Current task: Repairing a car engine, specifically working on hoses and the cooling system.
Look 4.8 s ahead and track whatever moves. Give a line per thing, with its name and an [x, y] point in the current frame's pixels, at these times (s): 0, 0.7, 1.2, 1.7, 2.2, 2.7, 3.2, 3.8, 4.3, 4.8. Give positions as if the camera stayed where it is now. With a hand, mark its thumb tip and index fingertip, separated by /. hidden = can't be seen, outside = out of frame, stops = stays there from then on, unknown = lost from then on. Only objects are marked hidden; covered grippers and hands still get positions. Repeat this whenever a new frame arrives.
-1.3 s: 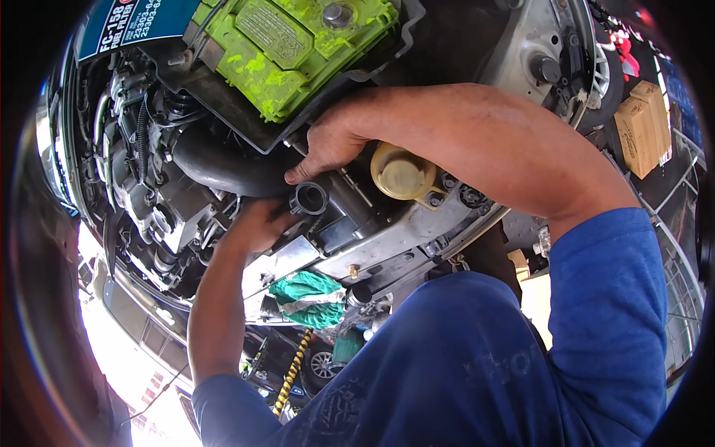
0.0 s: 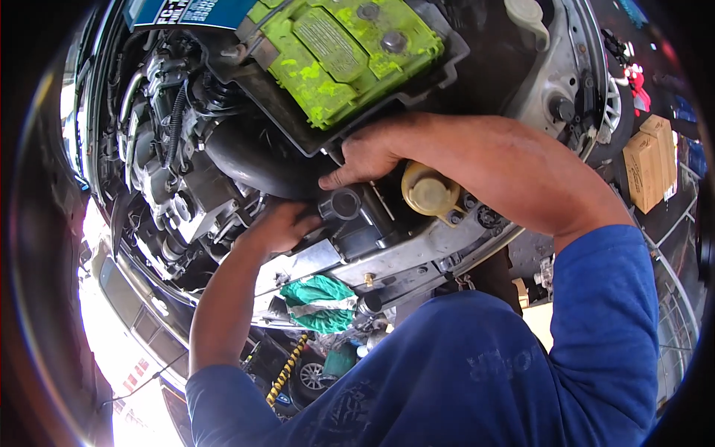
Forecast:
left hand: [317, 223]/[314, 206] [320, 220]/[315, 211] [321, 216]/[316, 199] [319, 226]/[302, 222] [323, 224]/[314, 212] [322, 220]/[319, 195] [314, 229]/[297, 222] [322, 222]/[315, 209] [322, 216]/[320, 192] [316, 225]/[300, 225]
right hand: [322, 189]/[366, 169] [324, 194]/[366, 175] [326, 192]/[367, 169] [324, 191]/[369, 166] [329, 193]/[365, 174] [333, 193]/[369, 171] [324, 193]/[368, 170] [335, 193]/[352, 170] [338, 193]/[355, 165] [328, 194]/[369, 171]

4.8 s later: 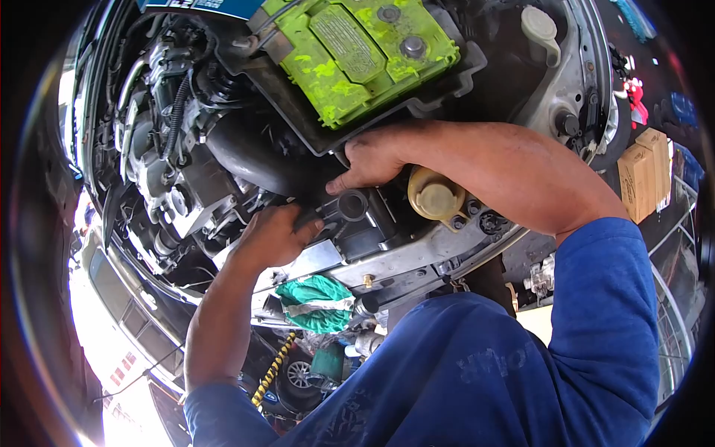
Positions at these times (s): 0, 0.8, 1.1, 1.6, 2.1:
left hand: [316, 224]/[300, 224] [320, 221]/[314, 209] [318, 220]/[315, 204] [310, 228]/[297, 225] [320, 213]/[310, 216]
right hand: [332, 194]/[373, 172] [342, 195]/[350, 169] [343, 197]/[354, 173] [333, 196]/[370, 173] [336, 191]/[367, 171]

